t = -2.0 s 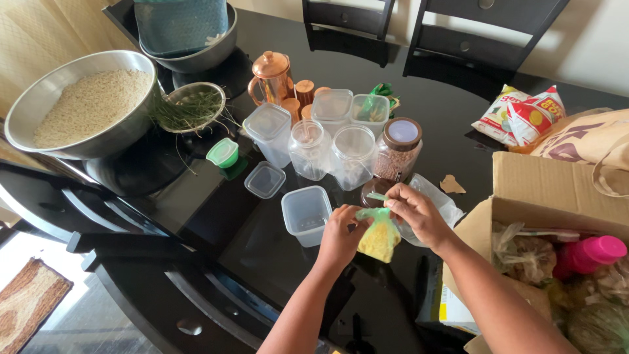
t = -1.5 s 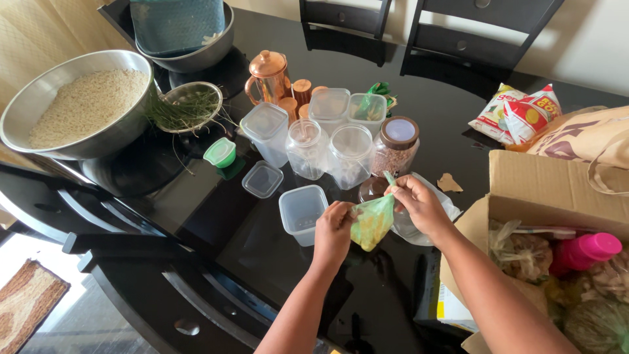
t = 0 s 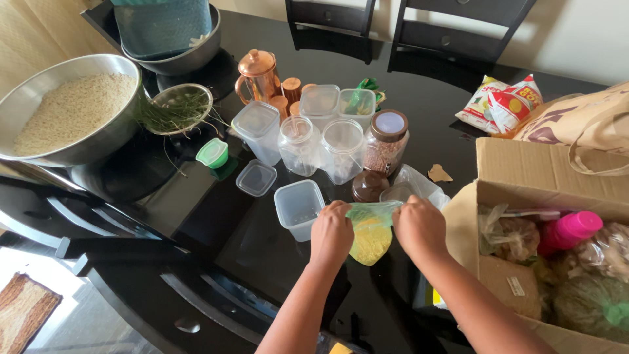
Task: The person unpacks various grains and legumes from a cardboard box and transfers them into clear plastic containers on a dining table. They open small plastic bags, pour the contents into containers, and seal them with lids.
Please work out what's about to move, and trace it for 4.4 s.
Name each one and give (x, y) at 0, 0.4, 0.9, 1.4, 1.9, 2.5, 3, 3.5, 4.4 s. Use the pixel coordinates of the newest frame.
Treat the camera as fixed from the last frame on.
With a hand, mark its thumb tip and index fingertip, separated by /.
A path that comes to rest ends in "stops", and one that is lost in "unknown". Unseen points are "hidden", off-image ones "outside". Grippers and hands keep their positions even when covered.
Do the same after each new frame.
green plastic bag of yellow lentils: (371, 233) (374, 230) (380, 228) (375, 233) (363, 225) (253, 227) (234, 234) (242, 226) (242, 218)
left hand: (345, 219)/(351, 209) (346, 218)/(350, 199) (353, 239)/(353, 244) (358, 265)/(356, 265) (340, 233)/(361, 235) (220, 229)/(248, 226) (210, 226)/(221, 234) (217, 233)/(225, 232) (208, 230)/(213, 230)
right hand: (397, 212)/(404, 218) (408, 221)/(389, 198) (431, 223)/(401, 178) (399, 221)/(400, 215) (364, 191)/(361, 182) (263, 210)/(251, 198) (236, 212)/(233, 209) (229, 200)/(231, 199) (243, 189)/(244, 188)

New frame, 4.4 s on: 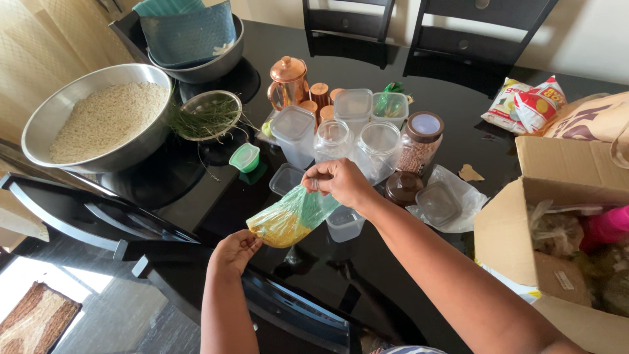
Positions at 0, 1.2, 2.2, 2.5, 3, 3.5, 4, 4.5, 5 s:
green plastic bag of yellow lentils: (291, 216) (293, 206) (292, 205) (289, 205) (294, 199) (298, 199) stops
left hand: (249, 230)/(254, 231) (241, 210)/(244, 209) (240, 207)/(243, 205) (237, 207)/(240, 204) (241, 198)/(244, 196) (247, 197)/(249, 193) (251, 198)/(252, 195) stops
right hand: (305, 186)/(304, 185) (338, 168)/(332, 169) (339, 169)/(335, 171) (340, 170)/(335, 171) (347, 167)/(341, 168) (351, 170)/(345, 170) (352, 170)/(346, 171) (355, 170)/(348, 171) (357, 172)/(350, 173)

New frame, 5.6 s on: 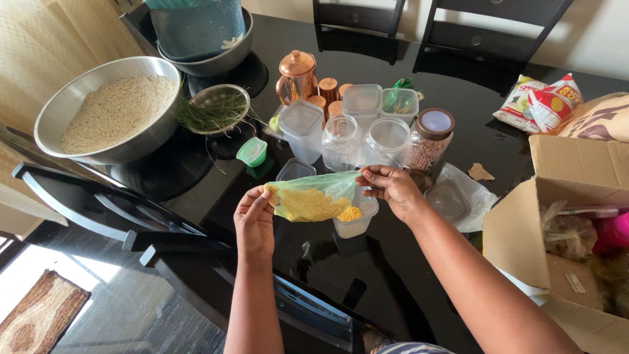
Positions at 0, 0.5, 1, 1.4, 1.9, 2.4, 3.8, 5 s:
green plastic bag of yellow lentils: (313, 198) (313, 197) (314, 198) (315, 198) (316, 198) (318, 200) (325, 195) (333, 195)
left hand: (264, 192)/(265, 188) (265, 192)/(266, 188) (266, 192)/(267, 188) (268, 193)/(269, 188) (269, 194)/(269, 189) (267, 194)/(268, 188) (283, 177)/(284, 171) (308, 182)/(308, 166)
right hand: (369, 173)/(363, 172) (370, 173)/(364, 173) (370, 174)/(364, 175) (371, 175)/(364, 176) (372, 176)/(365, 176) (374, 177)/(367, 178) (380, 179)/(374, 180) (383, 190)/(380, 193)

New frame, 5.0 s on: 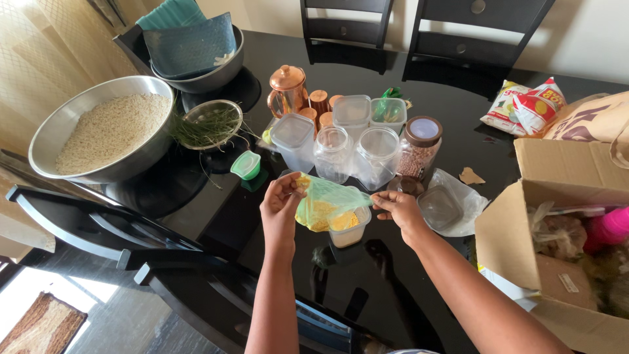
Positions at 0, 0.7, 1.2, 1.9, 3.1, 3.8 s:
left hand: (301, 190)/(300, 175) (303, 183)/(303, 169) (311, 180)/(308, 164) (312, 190)/(296, 170) (308, 200)/(300, 193) (304, 199)/(303, 197)
right hand: (376, 197)/(372, 199) (370, 197)/(366, 191) (370, 199)/(367, 197) (334, 179)/(332, 172) (330, 174)/(331, 172) (339, 170)/(343, 168)

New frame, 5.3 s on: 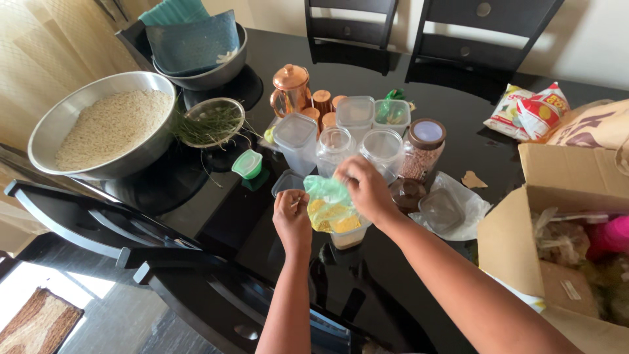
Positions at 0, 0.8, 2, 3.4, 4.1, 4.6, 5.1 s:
green plastic bag of yellow lentils: (331, 202) (330, 199) (340, 190) (337, 189) (341, 189) (337, 189) (340, 185)
left hand: (304, 197)/(302, 195) (300, 193)/(299, 195) (311, 178)/(309, 177) (306, 188)/(315, 186) (307, 183)/(312, 182) stops
right hand: (338, 175)/(342, 173) (367, 204)/(365, 193) (378, 204)/(375, 194) (372, 203)/(373, 200) (373, 202)/(374, 197) (369, 200)/(369, 194) (378, 199)/(380, 196)

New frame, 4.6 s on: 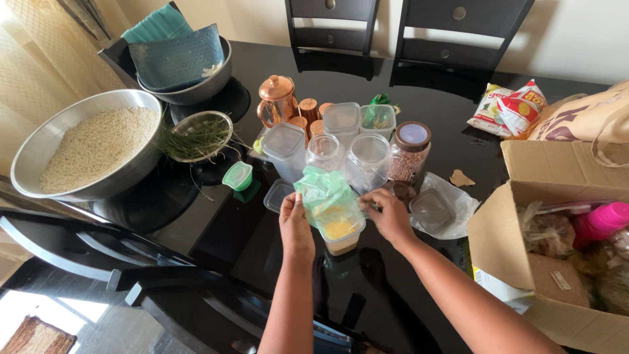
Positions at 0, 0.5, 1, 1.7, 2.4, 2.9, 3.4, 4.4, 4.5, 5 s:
green plastic bag of yellow lentils: (327, 199) (330, 194) (328, 201) (325, 202) (330, 199) (350, 184) (353, 182) (347, 188) stops
left hand: (298, 196)/(302, 195) (295, 194)/(298, 194) (300, 197)/(302, 194) (297, 199)/(298, 196) (303, 196)/(306, 195) (316, 229)/(318, 209) (329, 222)/(321, 206) (324, 225)/(320, 205) stops
right hand: (360, 208)/(360, 202) (368, 206)/(371, 203) (361, 214)/(364, 210) (363, 214)/(363, 211) (347, 212)/(346, 190) (363, 189)/(363, 192) (365, 193)/(367, 188) (359, 200)/(355, 187) (357, 202)/(353, 188) (364, 211)/(365, 200)

